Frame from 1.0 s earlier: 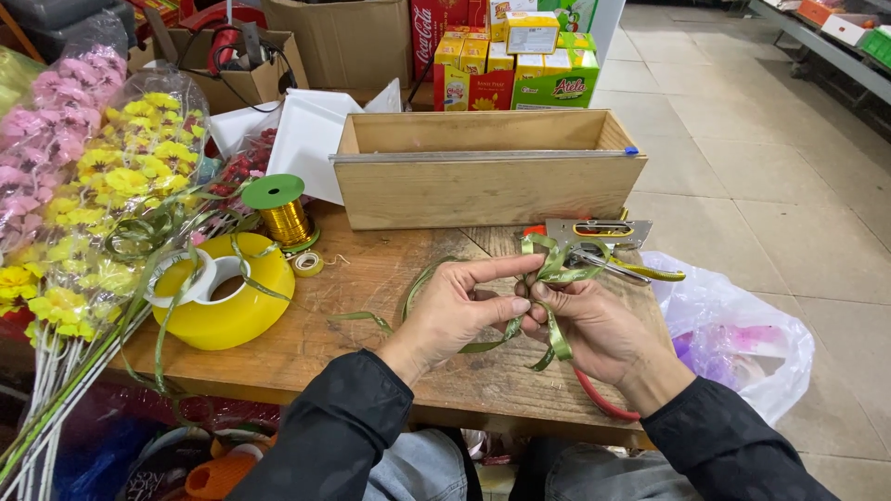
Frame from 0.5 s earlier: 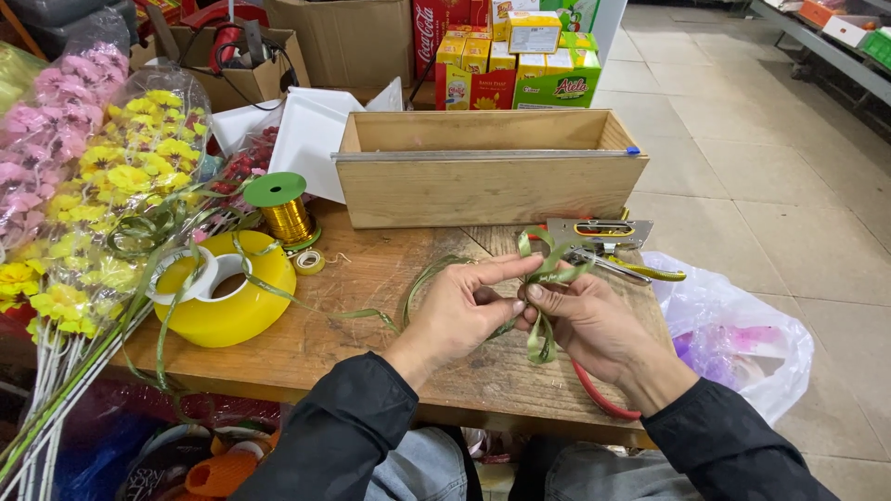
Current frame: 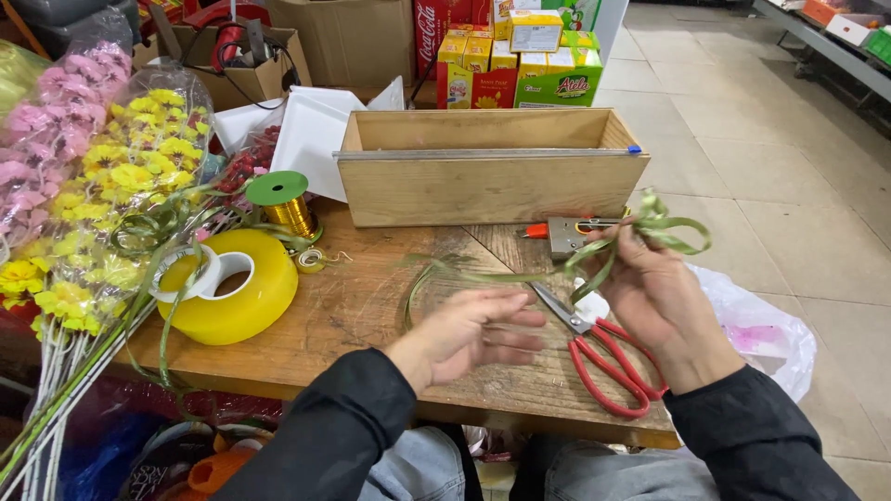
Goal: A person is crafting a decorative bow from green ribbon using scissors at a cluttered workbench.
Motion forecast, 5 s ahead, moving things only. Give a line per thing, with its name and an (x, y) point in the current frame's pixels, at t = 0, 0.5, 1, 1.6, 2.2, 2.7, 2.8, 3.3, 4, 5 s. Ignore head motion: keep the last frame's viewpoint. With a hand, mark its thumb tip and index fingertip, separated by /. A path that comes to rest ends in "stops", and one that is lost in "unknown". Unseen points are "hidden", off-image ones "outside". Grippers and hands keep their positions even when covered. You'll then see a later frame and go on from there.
green ribbon bow: (640, 231) (666, 228) (664, 220) (660, 226) (569, 281) (558, 284) (558, 283) (555, 287) (551, 285) (566, 318)
left hand: (526, 300)/(531, 291) (564, 331)/(538, 290) (597, 324)/(594, 280) (463, 227)/(480, 220) (495, 254)/(484, 242) (515, 282)/(509, 263) (516, 286)/(510, 266) (531, 301)/(530, 264) (536, 300)/(534, 260) (515, 303)/(529, 288)
right hand: (618, 230)/(617, 221) (643, 222)/(649, 220) (658, 210)/(664, 206) (646, 220)/(651, 217) (562, 276)/(556, 271) (551, 283)/(543, 268) (550, 284)/(543, 270) (545, 287)/(531, 275) (540, 282)/(530, 266) (555, 316)/(558, 321)

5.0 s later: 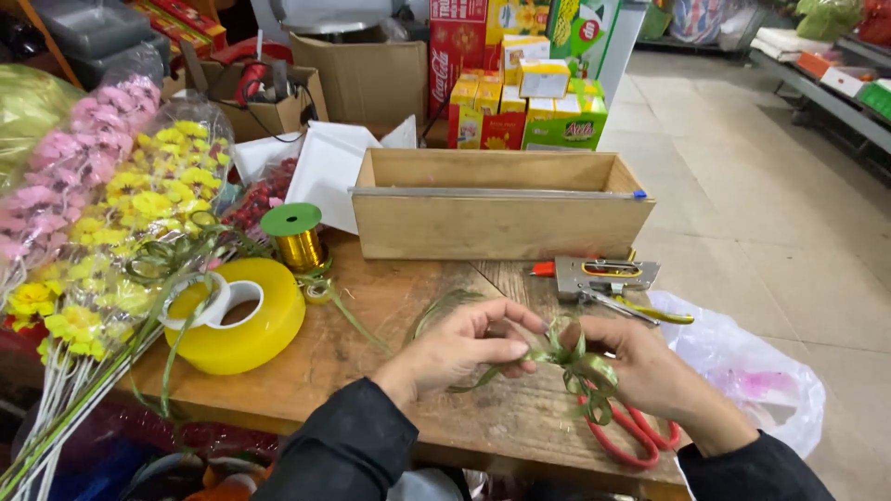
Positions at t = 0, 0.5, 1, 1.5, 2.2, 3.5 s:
green ribbon bow: (574, 362) (599, 330) (608, 323) (592, 320) (566, 328) (561, 331)
left hand: (523, 345)/(537, 329) (493, 335)/(518, 317) (511, 341)/(536, 315) (513, 337)/(539, 305) (550, 353)/(562, 288) (539, 357)/(564, 295)
right hand: (562, 358)/(566, 364) (581, 343)/(576, 327) (587, 329)/(580, 312) (575, 328)/(568, 315) (558, 338)/(547, 317) (546, 336)/(544, 313)

